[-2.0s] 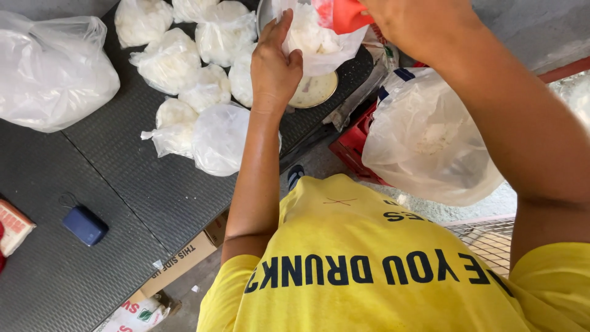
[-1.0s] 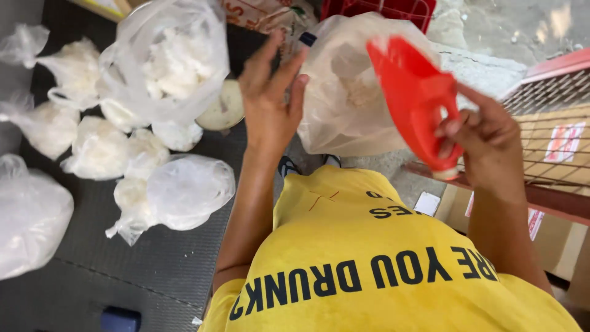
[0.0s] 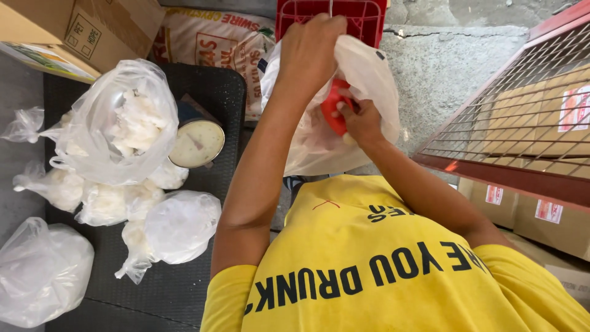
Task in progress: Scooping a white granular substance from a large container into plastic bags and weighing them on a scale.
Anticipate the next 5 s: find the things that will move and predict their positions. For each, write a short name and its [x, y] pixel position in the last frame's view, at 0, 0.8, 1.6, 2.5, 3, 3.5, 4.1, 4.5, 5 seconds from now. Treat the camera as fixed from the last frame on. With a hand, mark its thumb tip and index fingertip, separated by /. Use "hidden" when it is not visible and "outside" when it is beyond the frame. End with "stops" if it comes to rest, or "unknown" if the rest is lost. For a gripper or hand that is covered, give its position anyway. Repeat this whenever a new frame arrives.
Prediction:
red plastic scoop: [337, 106] [337, 113] [338, 118] [334, 135] [334, 135] [338, 150] [339, 133] [341, 134] [331, 132]
large plastic-lined sack of white granules: [332, 106] [334, 107] hidden [322, 95] [328, 108] [324, 116] [327, 99] [317, 103] [319, 105]
left hand: [325, 44]/[336, 34] [292, 66]/[299, 43] unknown
right hand: [339, 104]/[337, 95] [354, 122]/[343, 112] [356, 130]/[343, 119] [369, 22]/[364, 11] [396, 79]/[391, 74] [353, 153]/[358, 128] [362, 146]/[362, 132] [363, 139]/[365, 126] [351, 137]/[355, 127]

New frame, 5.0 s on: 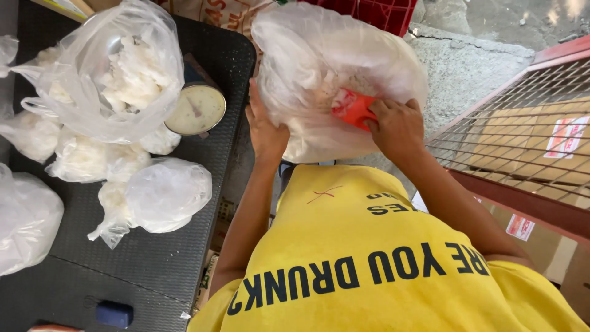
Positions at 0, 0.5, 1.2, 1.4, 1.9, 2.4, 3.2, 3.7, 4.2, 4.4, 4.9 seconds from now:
red plastic scoop: [356, 109] [340, 107] [328, 104] [320, 104] [324, 103] [328, 106] [207, 125] outside outside outside outside
large plastic-lined sack of white granules: [337, 83] [336, 85] [333, 77] [331, 76] [333, 76] [334, 78] [321, 87] stops
left hand: [279, 123]/[248, 79] [288, 115]/[252, 86] [292, 89]/[279, 59] [297, 94]/[280, 61] [296, 94]/[279, 63] [298, 96]/[281, 64] [227, 121]/[201, 95] [62, 149]/[15, 138] [77, 142]/[24, 137] [71, 144]/[18, 138] [65, 148]/[11, 142]
right hand: [366, 121]/[372, 110] [348, 113]/[349, 104] [334, 113]/[336, 98] [330, 109]/[329, 95] [332, 105]/[332, 90] [337, 114]/[345, 102] [321, 104]/[329, 92] [65, 87]/[48, 77] [37, 102]/[24, 102] [45, 92]/[32, 89] [44, 102]/[19, 96]

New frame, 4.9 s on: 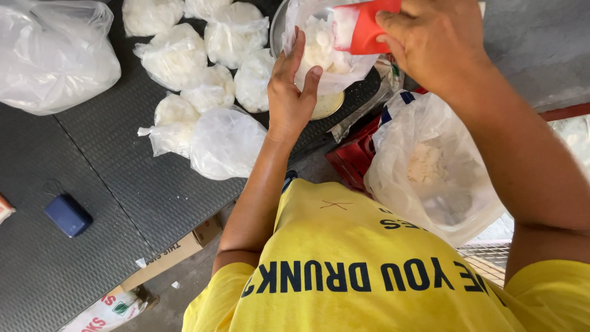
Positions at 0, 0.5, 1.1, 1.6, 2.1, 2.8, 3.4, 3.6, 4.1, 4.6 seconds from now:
red plastic scoop: [365, 28] [378, 19] [363, 34] hidden hidden [508, 199] [479, 185] [461, 171] [466, 177] [495, 198]
left hand: [319, 68]/[300, 30] [324, 67]/[305, 27] [326, 67]/[307, 29] [337, 75]/[322, 50] [370, 87]/[363, 68] [462, 155]/[486, 134] [459, 162]/[487, 149] [459, 145]/[478, 120] [485, 142]/[503, 116] [470, 123]/[473, 92]

